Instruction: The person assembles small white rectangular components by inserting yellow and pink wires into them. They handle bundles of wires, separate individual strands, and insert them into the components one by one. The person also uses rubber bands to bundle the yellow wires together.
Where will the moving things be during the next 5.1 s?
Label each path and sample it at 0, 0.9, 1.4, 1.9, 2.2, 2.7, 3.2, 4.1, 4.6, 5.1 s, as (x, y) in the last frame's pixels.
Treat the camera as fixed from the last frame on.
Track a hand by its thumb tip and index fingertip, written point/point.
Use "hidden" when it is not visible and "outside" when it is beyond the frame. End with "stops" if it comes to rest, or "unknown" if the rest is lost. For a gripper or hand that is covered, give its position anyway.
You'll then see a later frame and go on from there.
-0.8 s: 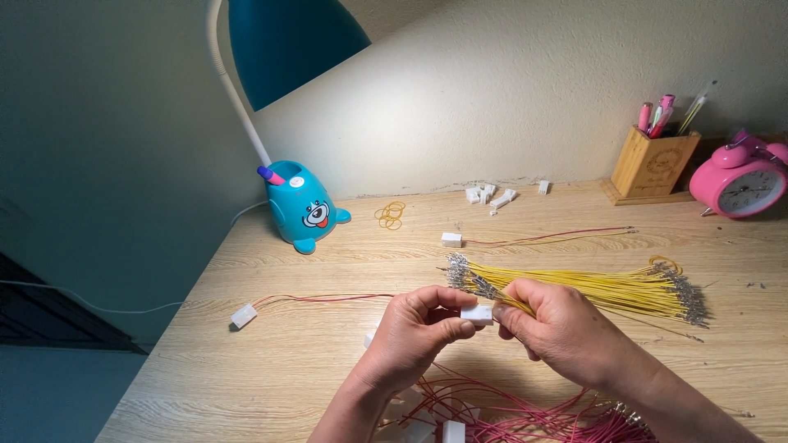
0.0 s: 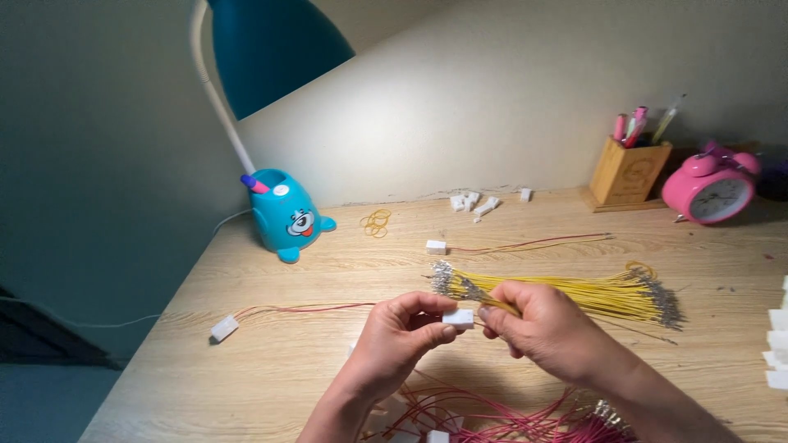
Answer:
white connector with pink and yellow wires: (458, 319) (451, 315) (462, 319) (400, 304) (370, 306) (323, 305) (231, 300) (226, 322) (223, 322) (212, 324)
small bunch of yellow wires: (492, 302) (497, 285) (482, 292) (515, 289) (534, 290) (544, 290) (543, 281) (551, 264) (556, 266) (549, 272)
left hand: (456, 332)/(453, 309) (448, 323)/(450, 305) (457, 328)/(458, 310) (396, 314)/(399, 294) (364, 316)/(368, 296) (315, 314)/(322, 294) (222, 308)/(230, 289) (212, 325)/(219, 311) (226, 323)/(223, 316) (224, 337)/(223, 313)
right hand: (480, 311)/(488, 332) (486, 293)/(494, 312) (475, 304)/(483, 328) (508, 302)/(512, 321) (529, 306)/(536, 325) (536, 307)/(542, 324) (533, 290)/(543, 308) (541, 278)/(542, 288) (549, 277)/(553, 280) (540, 285)/(541, 293)

